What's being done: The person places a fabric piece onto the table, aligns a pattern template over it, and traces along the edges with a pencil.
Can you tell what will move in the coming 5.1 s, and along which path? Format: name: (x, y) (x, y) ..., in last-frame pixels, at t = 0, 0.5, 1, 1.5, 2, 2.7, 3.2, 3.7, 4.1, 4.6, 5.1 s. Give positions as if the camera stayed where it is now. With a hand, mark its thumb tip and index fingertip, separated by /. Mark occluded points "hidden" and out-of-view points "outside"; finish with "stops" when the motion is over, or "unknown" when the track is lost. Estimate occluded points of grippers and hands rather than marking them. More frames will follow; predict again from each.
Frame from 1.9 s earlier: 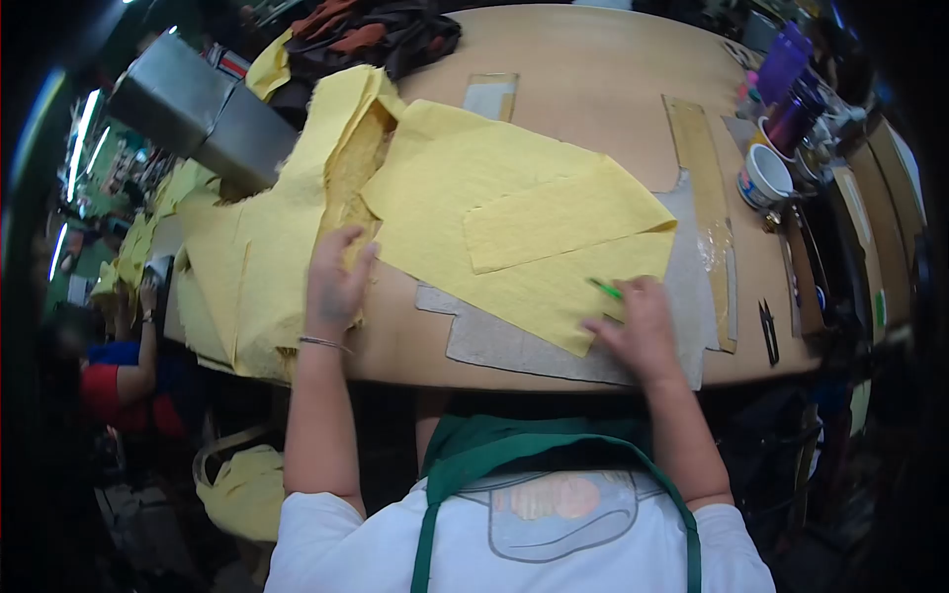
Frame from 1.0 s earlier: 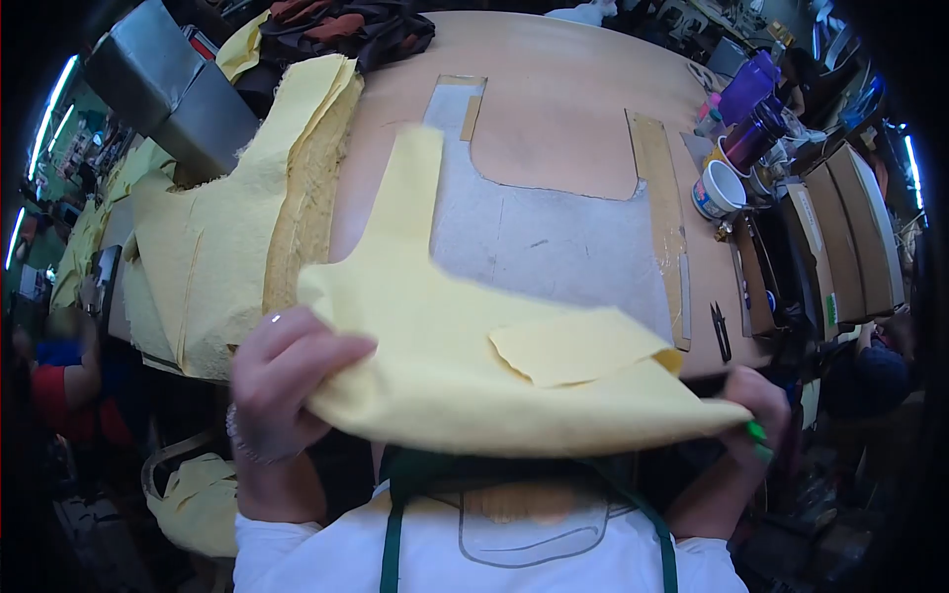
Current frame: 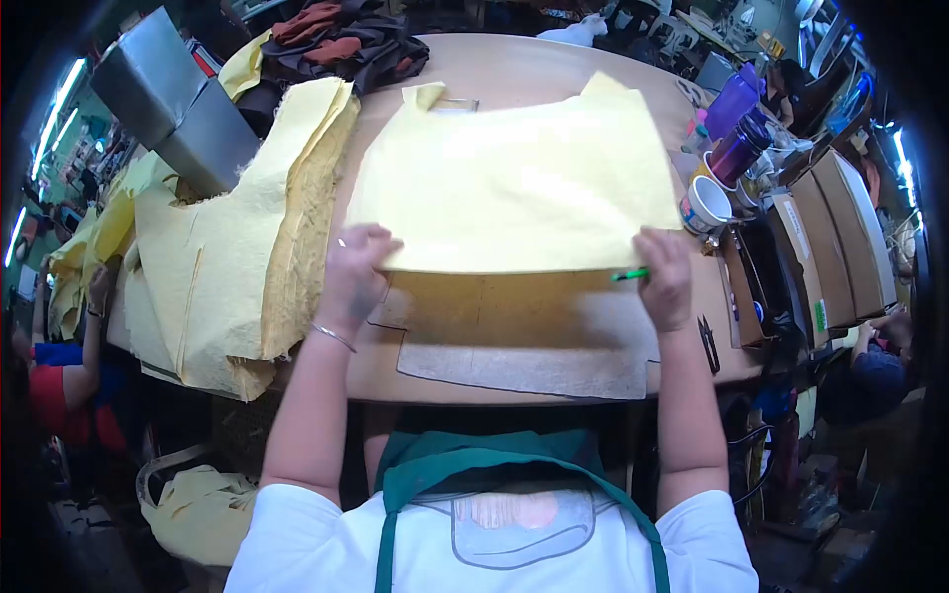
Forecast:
yellow U-cut fabric piece: (512, 190) (499, 275) (495, 289) (495, 289) (495, 289) (495, 289) (495, 289) (497, 285) (499, 283) (488, 287) (488, 287)
green pencil: (632, 274) (604, 381) (674, 331) (569, 311) stops
black thread snips: (709, 344) (709, 344) (709, 344) (709, 344) (709, 344) (702, 335) (561, 216) (523, 197) (521, 196) (535, 191) (720, 322)
left hand: (372, 259)/(394, 247) (374, 362)/(401, 339) (373, 362)/(388, 339) (519, 199)/(500, 186) (515, 197)/(499, 193) (517, 195)/(501, 192) (518, 200)/(497, 195) (514, 186)/(505, 191) (514, 185)/(506, 190) (505, 175)/(499, 181) (320, 419)/(307, 417)
right hand: (650, 258)/(641, 239) (621, 380)/(613, 355) (668, 337)/(675, 321) (605, 324)/(617, 302) outside (702, 348)/(711, 332) (559, 227)/(573, 228) (526, 206)/(542, 205) (523, 205)/(536, 204) (537, 201)/(549, 206) (716, 326)/(729, 325)

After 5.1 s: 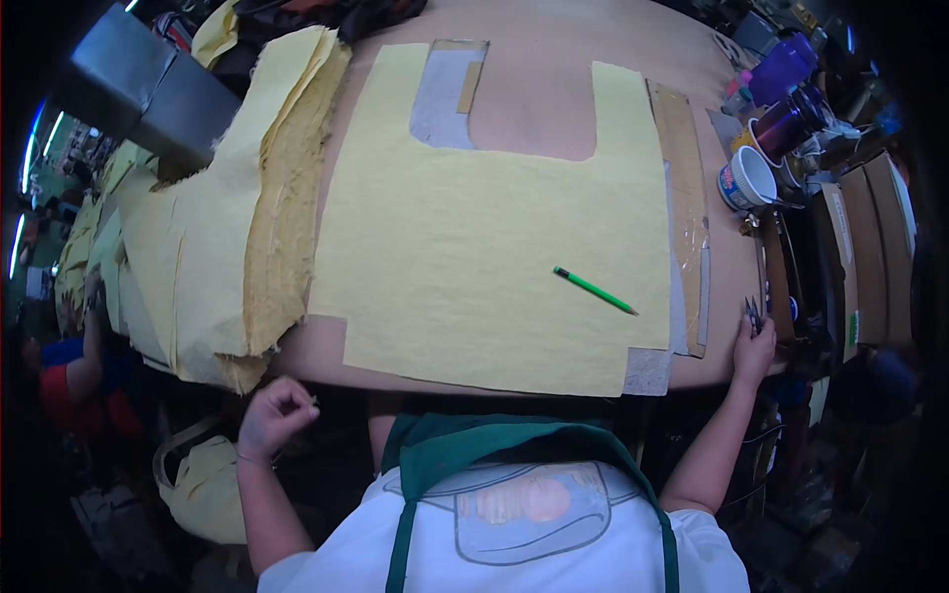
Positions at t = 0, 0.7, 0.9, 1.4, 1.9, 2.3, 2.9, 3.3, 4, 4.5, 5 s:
yellow U-cut fabric piece: (497, 264) (497, 264) (497, 264) (497, 264) (497, 264) (490, 256) (514, 243) (520, 233) (522, 136) stops
gray cardboard pattern template: (445, 101) (445, 101) (445, 101) (689, 271) (773, 231) (793, 195) (814, 221) (827, 239) (513, 247) (500, 234) (505, 230)
green pencil: (595, 291) (585, 291) (694, 300) (735, 248) (882, 306) (836, 328) (841, 377) (863, 430) (728, 278) (675, 233) (675, 227)
black thread snips: (753, 316) (750, 336) stops
left hand: (315, 415)/(301, 413) (429, 278)/(404, 235) (430, 279)/(403, 236) (415, 294)/(383, 244) (432, 314)/(390, 245) (479, 311)/(450, 229) (591, 337)/(582, 264) (596, 302)/(580, 233) (345, 230)/(344, 206) (374, 203)/(362, 181) (376, 203)/(350, 175)
right hand: (748, 317)/(761, 318) (599, 311)/(603, 295) (687, 317)/(698, 311) (709, 257)/(702, 257) (857, 290)/(860, 277) (828, 293)/(829, 291) (838, 334)/(846, 327) (862, 380)/(873, 372) (714, 275)/(723, 264) (672, 240)/(691, 223) (671, 232)/(691, 216)

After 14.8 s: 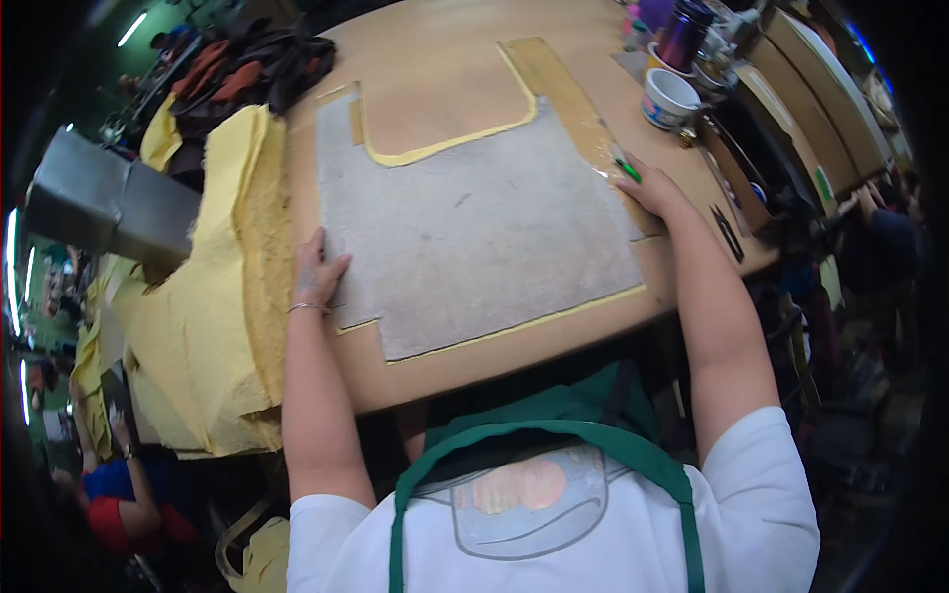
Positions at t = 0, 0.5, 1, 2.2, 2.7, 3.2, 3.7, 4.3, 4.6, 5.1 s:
green pencil: (629, 170) (629, 169) (633, 168) (630, 170) (630, 168) (628, 181) (426, 335) (560, 293) (680, 258) (445, 337)
left hand: (348, 260)/(319, 230) (348, 258)/(320, 229) (350, 256)/(317, 227) (349, 258)/(319, 229) (350, 258)/(318, 228) (383, 275)/(346, 222) unknown
right hand: (617, 184)/(626, 151) (617, 185)/(627, 153) (621, 180)/(628, 151) (616, 184)/(626, 151) (618, 185)/(626, 152) (607, 175)/(601, 180) (404, 349)/(407, 342) (532, 308)/(536, 301) (661, 264)/(663, 263) (418, 353)/(431, 349)

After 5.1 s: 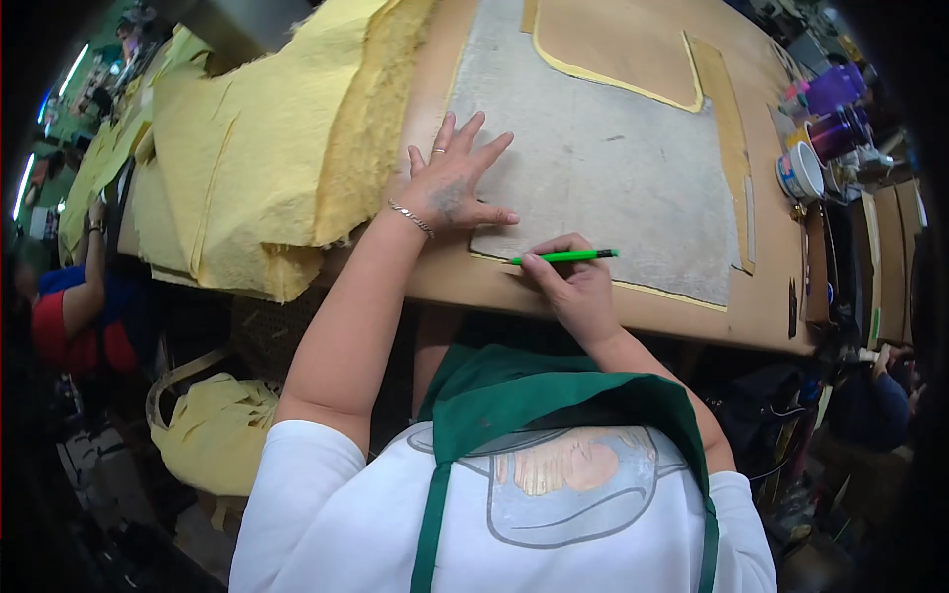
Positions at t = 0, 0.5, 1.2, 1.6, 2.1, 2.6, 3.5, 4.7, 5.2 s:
green pencil: (564, 256) (530, 251) (782, 309) (519, 189) (490, 182) (506, 182) (443, 106) outside (448, 19)
left hand: (512, 230)/(503, 138) (500, 237)/(496, 147) (497, 241)/(495, 147) (436, 168)/(438, 111) (433, 185)/(431, 123) (430, 181)/(431, 122) (555, 122)/(532, 87) (559, 121)/(532, 82) (552, 118)/(525, 81)
right hand: (526, 259)/(539, 261) (493, 247)/(509, 250) (769, 296)/(771, 301) (479, 190)/(491, 190) (453, 186)/(468, 188) (469, 185)/(483, 191) (431, 142)/(439, 129) outside (436, 43)/(441, 37)

